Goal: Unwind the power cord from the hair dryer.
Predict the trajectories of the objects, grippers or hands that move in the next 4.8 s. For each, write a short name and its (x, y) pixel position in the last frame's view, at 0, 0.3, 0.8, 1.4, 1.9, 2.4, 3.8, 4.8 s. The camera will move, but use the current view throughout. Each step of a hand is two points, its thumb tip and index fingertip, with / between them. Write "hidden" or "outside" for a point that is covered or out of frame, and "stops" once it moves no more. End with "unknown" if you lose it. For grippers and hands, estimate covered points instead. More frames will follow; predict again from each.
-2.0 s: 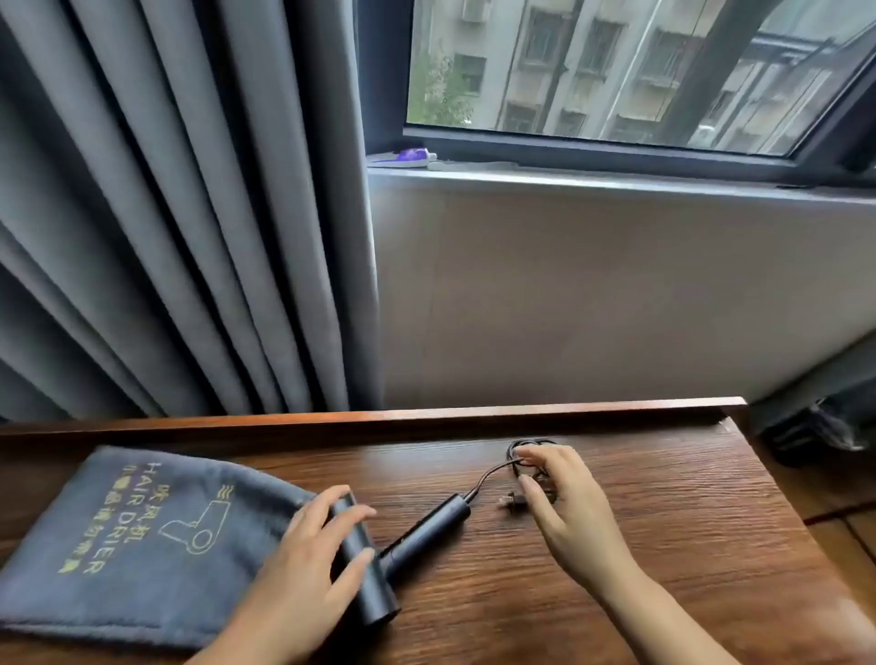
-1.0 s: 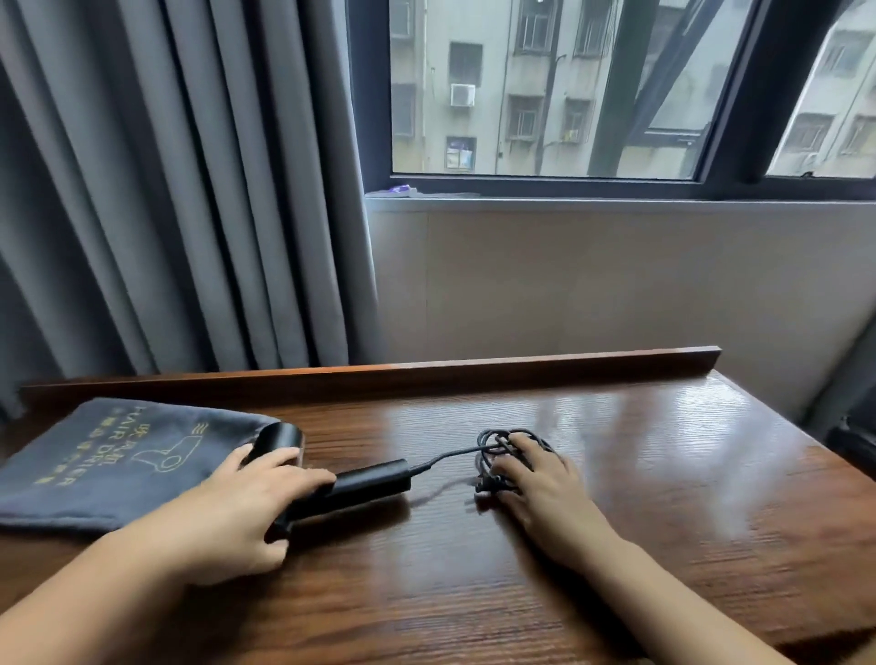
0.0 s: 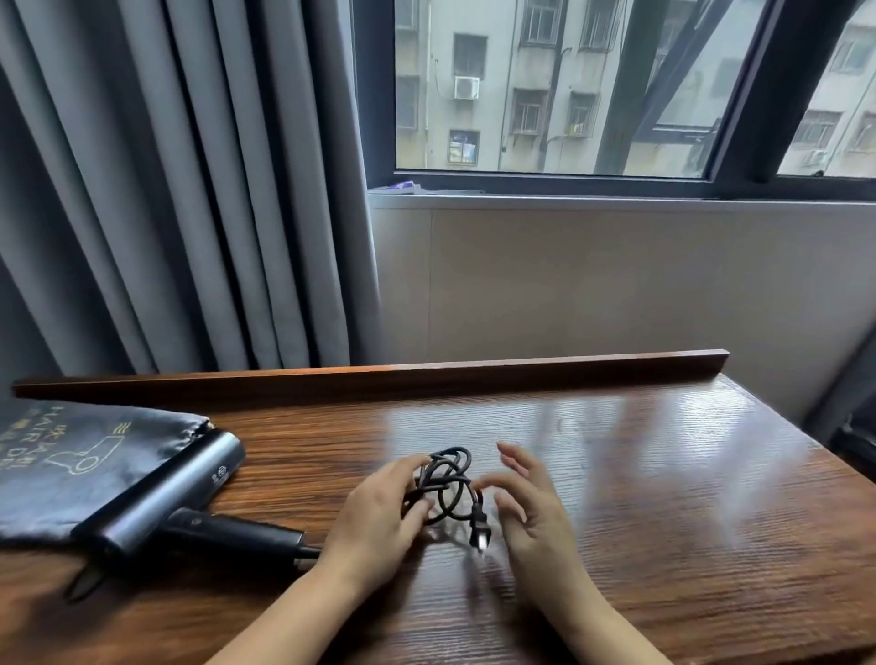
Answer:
black power cord with plug: (445, 488) (433, 478) (437, 474) (437, 485) (459, 495) (475, 511) (404, 459) (444, 492)
left hand: (432, 496)/(436, 453) (425, 499)/(414, 488) (434, 512)/(435, 461) (438, 517)/(430, 483) (452, 538)/(457, 504) (437, 553)/(463, 528) (418, 484)/(398, 467) (447, 519)/(444, 485)
right hand: (498, 499)/(472, 486) (448, 537)/(470, 473) (467, 528)/(470, 479) (470, 517)/(482, 514) (480, 504)/(478, 516) (485, 501)/(475, 506) (525, 479)/(508, 464) (473, 528)/(450, 496)

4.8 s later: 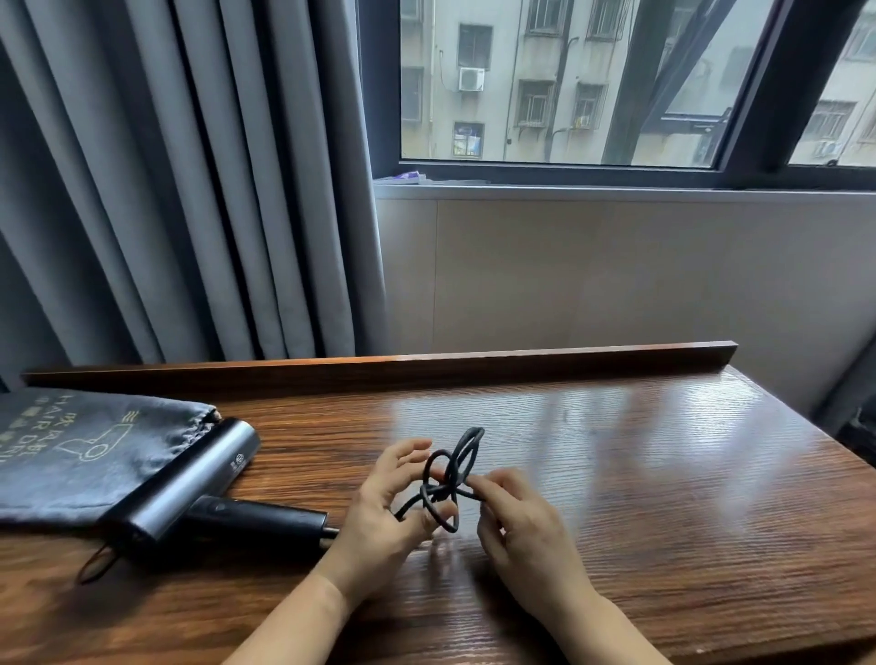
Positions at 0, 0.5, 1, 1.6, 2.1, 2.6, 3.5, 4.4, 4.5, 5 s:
black power cord with plug: (450, 479) (478, 491) (475, 490) (485, 492) (484, 494) (468, 476) (453, 509) (444, 520) (449, 523) (464, 519)
left hand: (453, 505)/(451, 472) (474, 547)/(469, 448) (415, 472)/(425, 465) (366, 451)/(370, 437) (412, 469)/(421, 440) (467, 502)/(475, 468) (432, 481)/(436, 493) (425, 484)/(428, 489) (432, 490)/(433, 490) (426, 523)/(446, 478)
right hand: (479, 515)/(457, 483) (469, 503)/(485, 470) (467, 501)/(495, 482) (504, 479)/(520, 489) (542, 465)/(509, 476) (499, 506)/(499, 468) (469, 523)/(478, 516) (450, 542)/(444, 496) (454, 531)/(453, 517) (503, 490)/(501, 506)

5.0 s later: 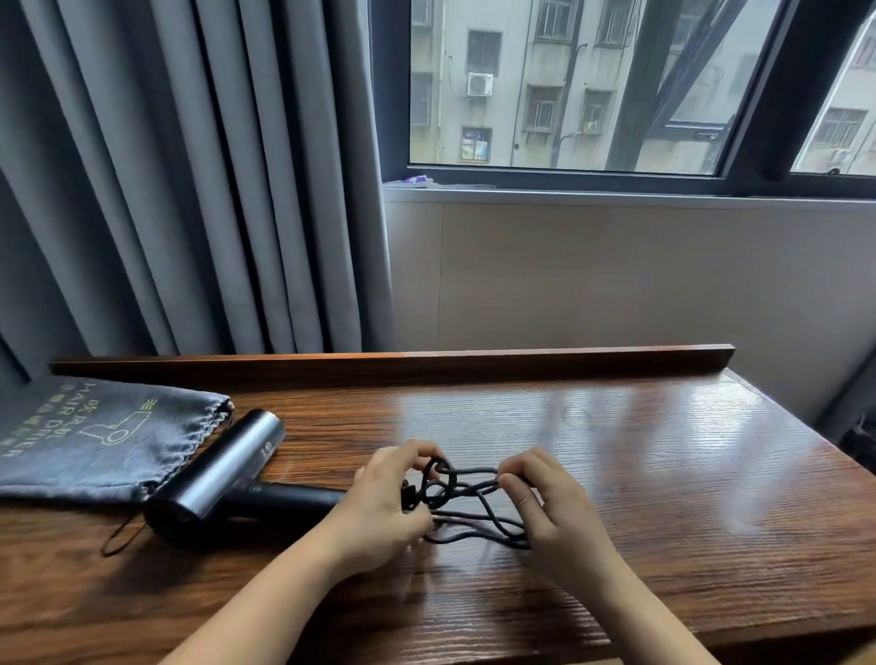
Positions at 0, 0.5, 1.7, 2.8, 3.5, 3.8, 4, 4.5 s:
black power cord with plug: (464, 502) (468, 490) (454, 481) (448, 488) (470, 511) (443, 490) (437, 490) (423, 473)
left hand: (428, 506)/(448, 464) (423, 475)/(448, 453) (390, 459)/(413, 409) (415, 444)/(413, 465) (459, 460)/(475, 458) (429, 438)/(445, 442) (419, 433)/(436, 434) (381, 426)/(394, 430)
right hand: (501, 475)/(499, 490) (534, 451)/(527, 484) (575, 443)/(562, 418) (549, 456)/(531, 440) (524, 458)/(497, 419) (490, 456)/(451, 461) (477, 459)/(476, 483) (599, 460)/(609, 466)

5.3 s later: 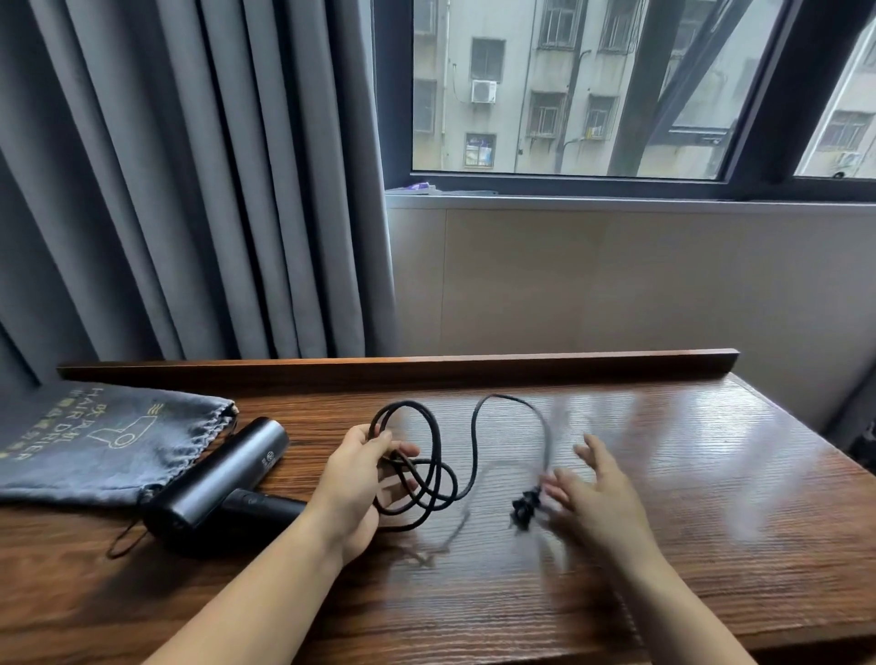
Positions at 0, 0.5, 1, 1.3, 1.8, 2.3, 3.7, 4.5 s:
black power cord with plug: (433, 469) (454, 471) (463, 505) (460, 501) (451, 490) (462, 474) (458, 487) (462, 482)
left hand: (385, 432)/(398, 430) (440, 457)/(444, 453) (454, 471)/(463, 448) (434, 458)/(438, 456) (435, 462)/(432, 465) (443, 477)/(439, 483) (433, 456)/(433, 460) (424, 484)/(437, 441)
right hand: (559, 467)/(574, 434) (447, 497)/(461, 500) (471, 463)/(479, 511) (463, 510)/(477, 534) (472, 506)/(477, 505) (463, 536)/(435, 492) (544, 489)/(511, 485) (580, 474)/(544, 458)

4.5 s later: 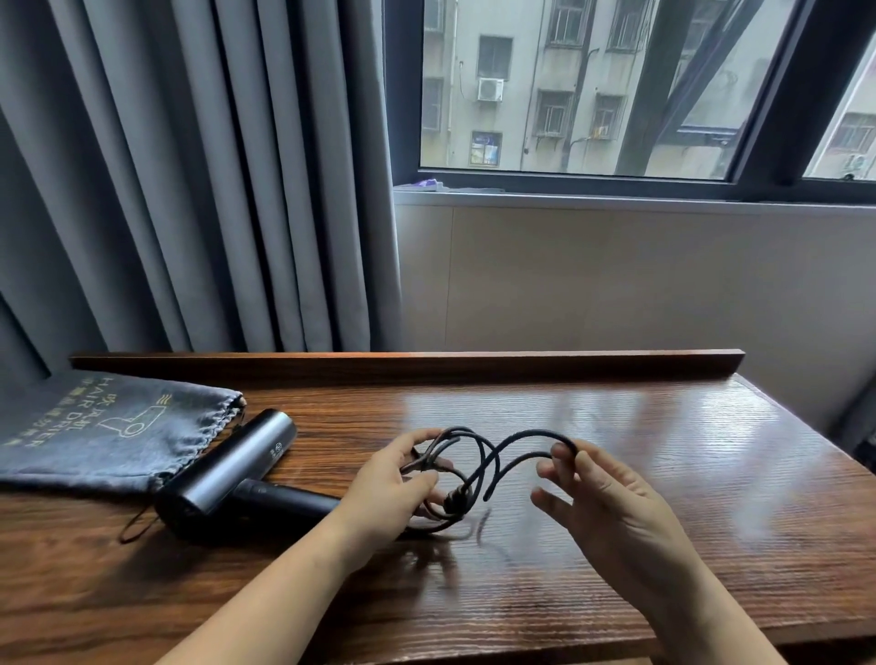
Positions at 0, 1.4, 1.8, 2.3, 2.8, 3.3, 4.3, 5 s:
black power cord with plug: (468, 474) (457, 462) (450, 467) (451, 475) (475, 492) (480, 517) (467, 478) (479, 486)
left hand: (430, 476)/(443, 435) (408, 432)/(418, 409) (404, 421)/(419, 411) (393, 418)/(411, 420) (424, 439)/(443, 433) (469, 479)/(455, 433) (401, 426)/(401, 443) (423, 425)/(417, 458)
right hand: (587, 467)/(551, 452) (587, 459)/(573, 424) (495, 578)/(508, 522) (538, 489)/(547, 496) (525, 460)/(521, 462) (515, 475)/(514, 485) (694, 403)/(684, 407) (586, 409)/(581, 426)

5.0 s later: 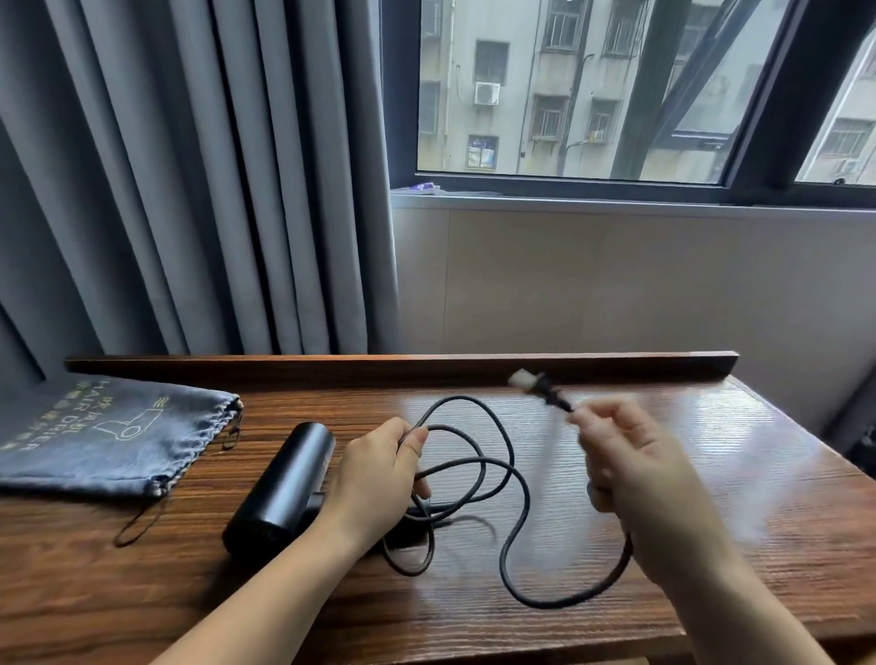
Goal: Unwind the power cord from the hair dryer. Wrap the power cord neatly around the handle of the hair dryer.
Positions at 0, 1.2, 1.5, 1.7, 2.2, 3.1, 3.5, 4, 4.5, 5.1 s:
black hair dryer: (290, 494) (290, 494) (290, 494) (290, 494) (290, 494) (290, 494) (290, 494) (299, 493) (262, 440) (319, 410)
black power cord with plug: (476, 487) (482, 583) (485, 596) (475, 582) (451, 470) (457, 481) (465, 501) (451, 445) (503, 441) (518, 412)
left hand: (421, 427)/(414, 460) (468, 563)/(460, 562) (455, 571)/(448, 576) (452, 554)/(453, 556) (386, 449)/(398, 459) (378, 420)/(386, 398) (372, 429)/(371, 408) (316, 468)/(279, 462) (273, 423)/(264, 409) (338, 393)/(307, 386)
right hand: (582, 411)/(577, 427) (460, 562)/(467, 562) (451, 596)/(447, 580) (454, 544)/(464, 547) (700, 427)/(699, 425) (647, 363)/(657, 347) (515, 458)/(518, 441) (387, 562)/(366, 480) (530, 425)/(525, 428) (455, 408)/(436, 412)

